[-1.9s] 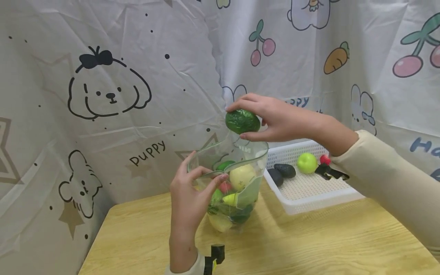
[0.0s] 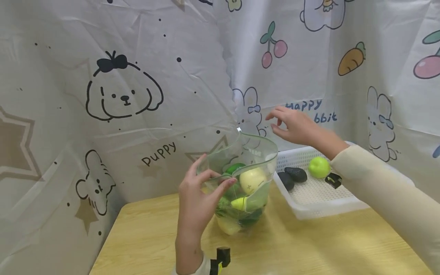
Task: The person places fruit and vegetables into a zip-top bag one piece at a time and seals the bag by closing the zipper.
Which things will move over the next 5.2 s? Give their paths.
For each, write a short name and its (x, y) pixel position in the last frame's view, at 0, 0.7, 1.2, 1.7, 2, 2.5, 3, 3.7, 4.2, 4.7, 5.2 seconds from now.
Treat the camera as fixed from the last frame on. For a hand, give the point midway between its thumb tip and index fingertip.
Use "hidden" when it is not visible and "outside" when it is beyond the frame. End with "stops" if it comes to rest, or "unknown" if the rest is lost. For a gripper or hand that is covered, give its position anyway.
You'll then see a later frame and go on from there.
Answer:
black avocado: (285, 181) (285, 181) (282, 180) (283, 184) (282, 178) (286, 155) (276, 118) (246, 148) (235, 193) stops
right hand: (262, 125) (269, 175) (273, 182) (275, 185) (275, 179) (273, 154) (265, 122) (238, 155) (239, 156) (245, 149) (267, 135)

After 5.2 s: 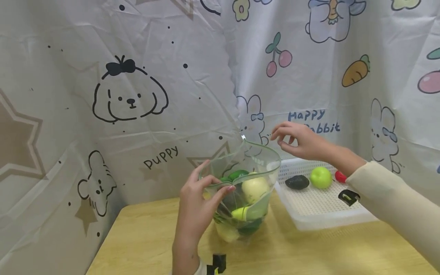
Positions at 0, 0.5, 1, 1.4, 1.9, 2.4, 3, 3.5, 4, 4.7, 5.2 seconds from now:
black avocado: (297, 182) (297, 182) (297, 183) (297, 190) (296, 195) (292, 176) (268, 129) (253, 146) (253, 195) stops
right hand: (269, 143) (282, 156) (288, 180) (287, 187) (284, 196) (279, 176) (258, 131) (244, 147) (245, 150) (267, 144) (294, 159)

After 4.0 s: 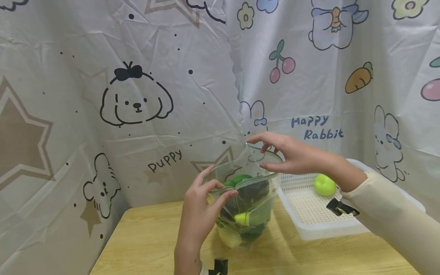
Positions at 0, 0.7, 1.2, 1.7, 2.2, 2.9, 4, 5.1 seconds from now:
green pear: (324, 185) (324, 185) (324, 185) (320, 187) (317, 189) (320, 193) (265, 134) (236, 177)
right hand: (248, 154) (270, 148) (297, 164) unknown

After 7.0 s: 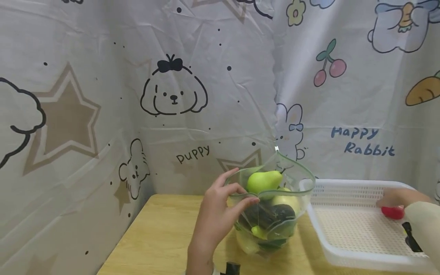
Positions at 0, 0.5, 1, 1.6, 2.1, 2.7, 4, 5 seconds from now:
clear zip-top bag of produce: (270, 209) (271, 209) (270, 208) (270, 207) (270, 209) (269, 208) (274, 224) (276, 228)
black avocado: (257, 214) (257, 214) (257, 214) (257, 214) (257, 214) (257, 214) (295, 249) (301, 249)
black avocado: (283, 214) (283, 214) (283, 214) (283, 214) (283, 214) (283, 214) (290, 214) (295, 216)
green pear: (264, 183) (264, 183) (264, 183) (264, 183) (264, 183) (264, 183) (254, 228) (260, 232)
small red apple: hidden (390, 226) (362, 195) (319, 147) (289, 166) (287, 194) (266, 192) (260, 201)
left hand: (247, 198) (248, 199) (248, 199) (248, 199) (249, 200) (251, 198) (249, 185) (227, 186)

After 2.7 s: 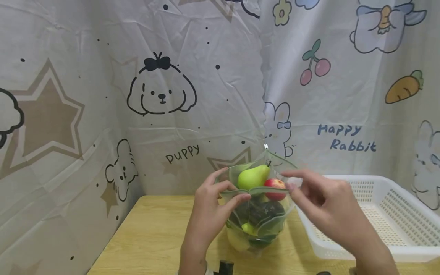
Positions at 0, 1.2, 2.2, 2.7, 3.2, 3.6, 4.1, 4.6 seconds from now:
clear zip-top bag of produce: (258, 205) (262, 219) (265, 224) (262, 216) (263, 215) (262, 215) (285, 213) (271, 224)
black avocado: (249, 211) (284, 244) (290, 244) (283, 224) (284, 224) (285, 223) hidden hidden
black avocado: (272, 210) (278, 210) (283, 211) (280, 201) (281, 196) (281, 194) (296, 209) (321, 224)
green pear: (253, 178) (243, 225) (249, 228) (247, 216) (249, 216) (249, 215) (246, 233) (254, 236)
small red apple: (275, 189) (254, 188) (249, 198) (258, 192) (260, 190) (260, 190) hidden hidden
left hand: (240, 196) (237, 182) (217, 184) (217, 185) (222, 187) (223, 189) (233, 204) (233, 207)
right hand: (274, 181) (298, 190) (307, 183) (310, 181) (309, 180) (309, 174) (233, 207) (246, 203)

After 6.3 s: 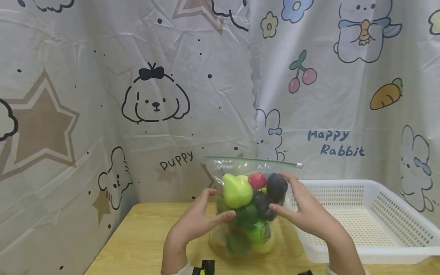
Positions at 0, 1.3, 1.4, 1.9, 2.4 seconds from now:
clear zip-top bag of produce: (247, 208) (246, 224) (246, 225) (244, 224) (252, 223)
black avocado: (277, 187) (269, 204) (268, 204) (258, 196) (270, 196)
small red apple: (257, 181) hidden hidden (244, 191) (258, 189)
left hand: (221, 197) (231, 227) (229, 227) (235, 228) (238, 218)
right hand: (267, 187) (248, 228) (248, 224) (254, 211) (254, 217)

